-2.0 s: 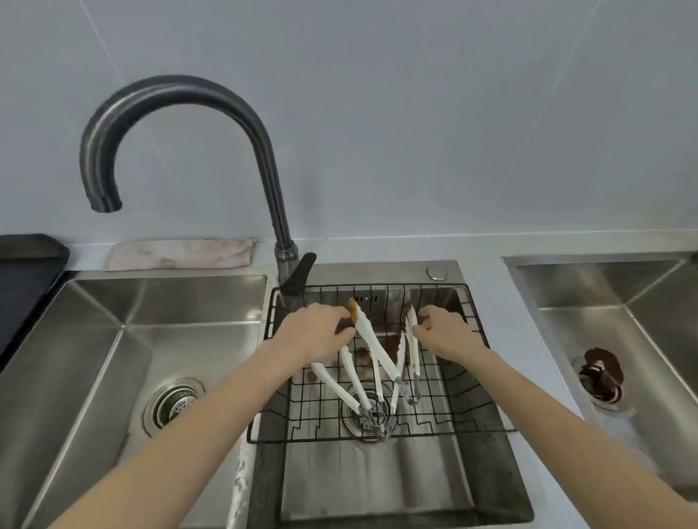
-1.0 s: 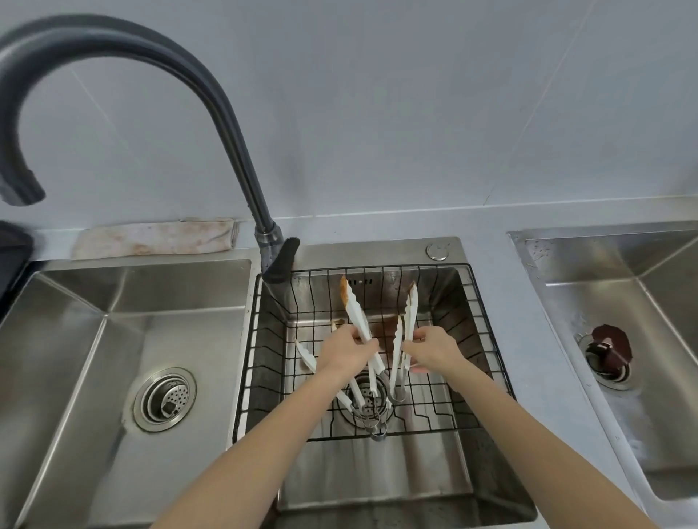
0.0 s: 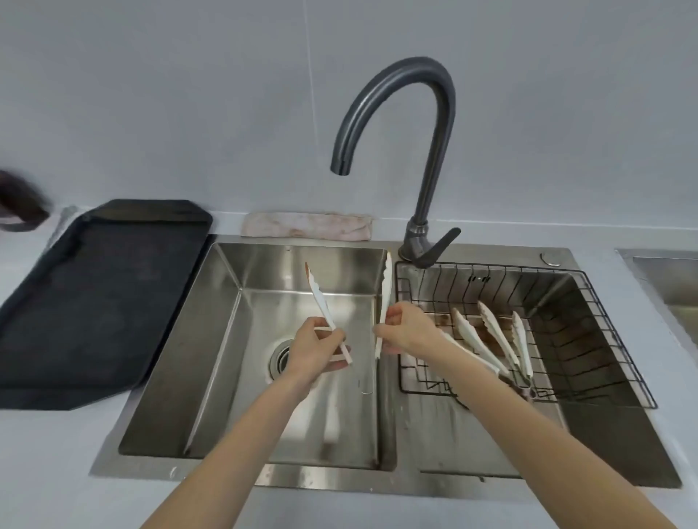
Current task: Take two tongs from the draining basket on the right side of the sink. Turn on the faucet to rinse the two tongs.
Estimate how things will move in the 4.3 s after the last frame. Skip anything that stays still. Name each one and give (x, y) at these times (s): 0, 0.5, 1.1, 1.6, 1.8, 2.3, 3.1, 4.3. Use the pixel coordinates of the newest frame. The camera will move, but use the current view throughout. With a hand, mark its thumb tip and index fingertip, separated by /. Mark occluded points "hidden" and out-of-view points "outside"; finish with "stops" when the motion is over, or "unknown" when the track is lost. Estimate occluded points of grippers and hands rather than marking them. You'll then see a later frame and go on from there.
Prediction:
white tongs: (358, 321) (294, 302) (298, 278) (298, 284) (295, 286) (289, 314) (279, 321) (292, 306)
left hand: (340, 332)/(337, 326) (277, 309)/(273, 301) (285, 287)/(288, 284) (283, 295)/(287, 293) (280, 297)/(284, 295) (271, 324)/(276, 321) (264, 312)/(258, 297) (273, 312)/(277, 304)
right hand: (373, 328)/(382, 315) (308, 314)/(321, 307) (432, 230)/(452, 237) (444, 240)/(447, 244) (444, 242)/(448, 245) (340, 284)/(332, 288) (315, 304)/(311, 301) (321, 270)/(327, 261)

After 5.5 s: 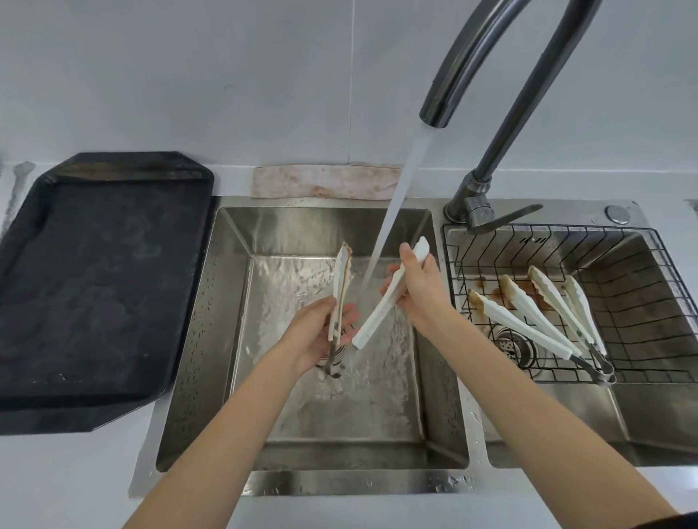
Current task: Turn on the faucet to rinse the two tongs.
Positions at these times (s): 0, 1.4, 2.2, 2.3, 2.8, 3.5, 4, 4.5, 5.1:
white tongs: (363, 304) (353, 295) (353, 315) (354, 315) (354, 317) (360, 296) (406, 302) (363, 303) (357, 330)
left hand: (340, 300)/(351, 301) (365, 272)/(361, 267) (372, 292)/(371, 282) (371, 291)/(373, 282) (358, 273)/(366, 275) (325, 253)/(358, 271) (376, 277)/(393, 284) (339, 305)/(343, 295) (337, 315)/(336, 310)
right hand: (401, 243)/(404, 244) (398, 271)/(413, 268) (363, 259)/(354, 263) (359, 261)/(352, 268) (376, 246)/(366, 255) (404, 235)/(395, 234) (419, 234)/(417, 219) (362, 242)/(364, 231) (378, 307)/(380, 308)

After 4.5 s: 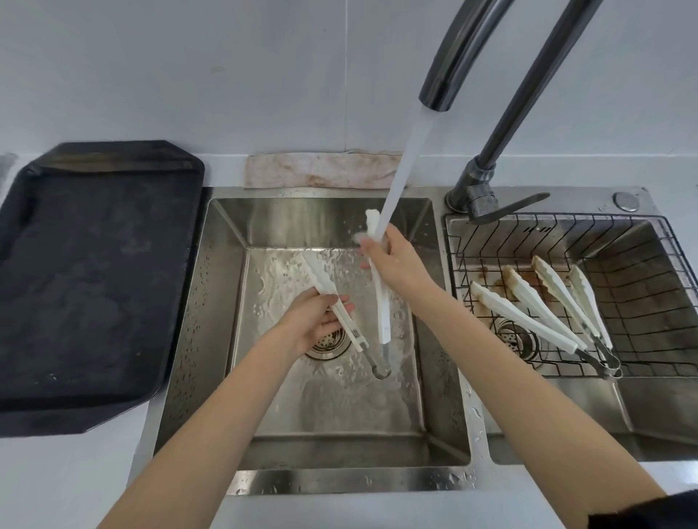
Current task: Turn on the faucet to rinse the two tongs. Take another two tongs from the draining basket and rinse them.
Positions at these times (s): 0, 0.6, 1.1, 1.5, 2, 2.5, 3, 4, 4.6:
white tongs: (361, 297) (356, 323) (356, 333) stops
white tongs: (550, 316) (550, 316) (550, 316) (550, 316) (550, 316) (550, 316) (554, 319) (515, 322) (368, 337)
left hand: (337, 300)/(341, 289) (335, 309)/(334, 304) (339, 324)/(345, 317) (334, 318)/(340, 315) (363, 309)/(360, 283) (503, 299)/(489, 277) (542, 329)/(529, 304) (497, 317)/(488, 294) (351, 347)/(326, 315)
right hand: (360, 235)/(362, 223) (377, 301)/(379, 301) (370, 322)/(376, 308) (375, 316)/(386, 303) (411, 301)/(413, 268) (556, 295)/(547, 268) (567, 304)/(572, 311) (537, 317)/(531, 293) (380, 309)/(375, 312)

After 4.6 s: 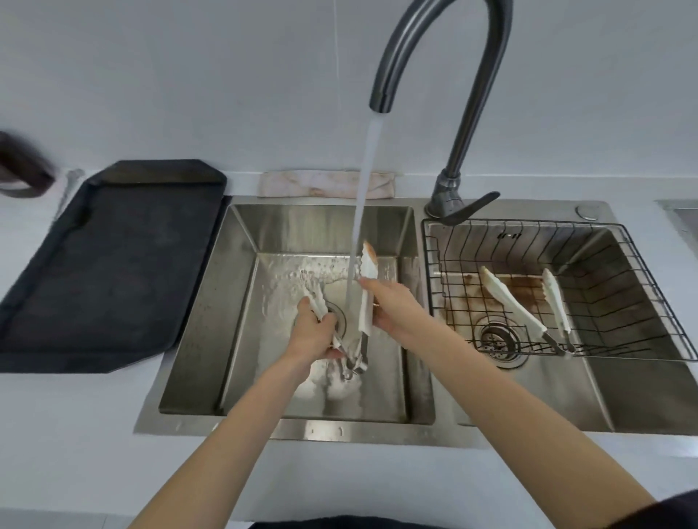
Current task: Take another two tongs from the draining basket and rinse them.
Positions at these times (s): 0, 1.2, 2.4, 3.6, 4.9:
white tongs: (347, 308) (305, 284) (359, 291) (370, 308) (352, 286)
left hand: (332, 313)/(314, 292) (292, 271)/(279, 242) (342, 286)/(353, 285) (361, 248)/(370, 243) (333, 271)/(337, 271)
right hand: (355, 280)/(354, 288) (341, 265)/(327, 269) (383, 236)/(385, 244) (376, 294)/(367, 301) (352, 211)/(353, 222)

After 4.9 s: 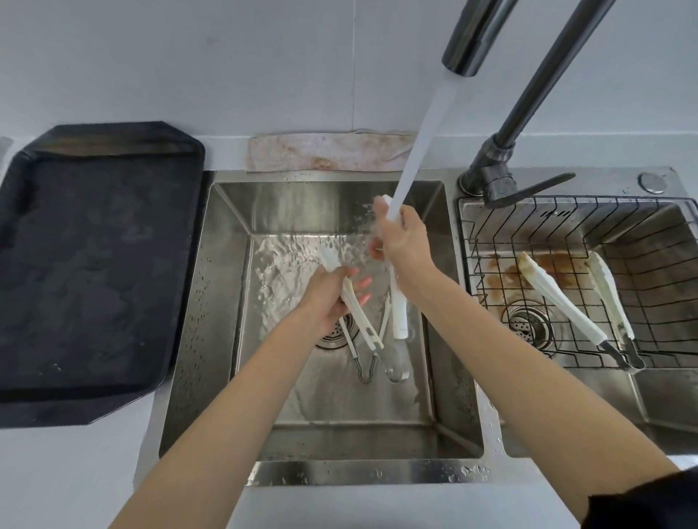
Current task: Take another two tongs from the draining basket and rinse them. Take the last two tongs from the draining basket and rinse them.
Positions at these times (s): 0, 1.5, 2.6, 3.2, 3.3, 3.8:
white tongs: (380, 293) (363, 322) (365, 330) stops
left hand: (353, 273)/(358, 272) (333, 320)/(330, 308) (372, 276)/(362, 248) (504, 276)/(489, 234) (525, 281)/(510, 242) (575, 294)/(551, 273)
right hand: (378, 200)/(377, 211) (390, 296)/(398, 298) (421, 272)/(426, 242) (563, 275)/(566, 238) (582, 281)/(583, 246) (610, 295)/(612, 269)

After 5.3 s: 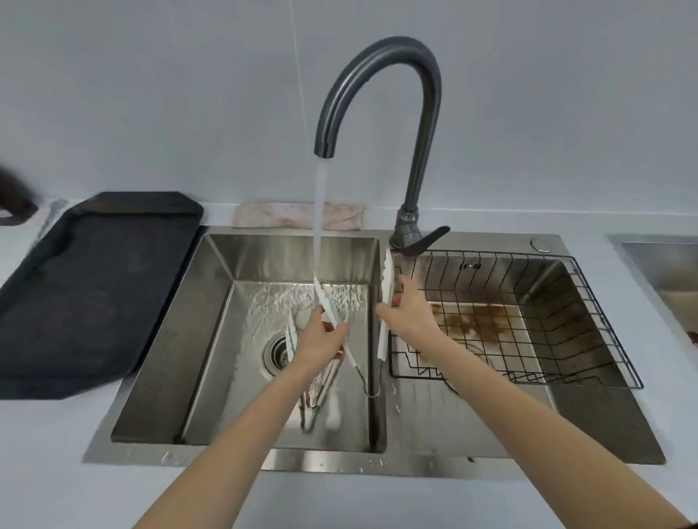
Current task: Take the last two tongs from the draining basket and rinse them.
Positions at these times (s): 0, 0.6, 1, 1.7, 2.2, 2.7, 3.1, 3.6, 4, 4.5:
white tongs: (363, 322) (299, 340) (297, 327) (294, 321) (299, 331) (285, 315) (292, 316) (301, 327) (299, 325) (301, 320)
left hand: (344, 320)/(339, 306) (281, 335)/(286, 339) (282, 330)/(289, 335) (280, 330)/(289, 330) (280, 321)/(283, 314) (270, 285)/(275, 296) (280, 284)/(289, 291) (314, 298)/(312, 308) (313, 297)/(315, 308) (307, 291)/(312, 301)
right hand: (376, 302)/(399, 272) (313, 305)/(313, 308) (315, 281)/(305, 287) (311, 263)/(301, 269) (327, 265)/(326, 269) (317, 286)/(310, 285) (323, 275)/(309, 292) (307, 289)/(298, 286) (325, 267)/(302, 279) (309, 269)/(308, 270)

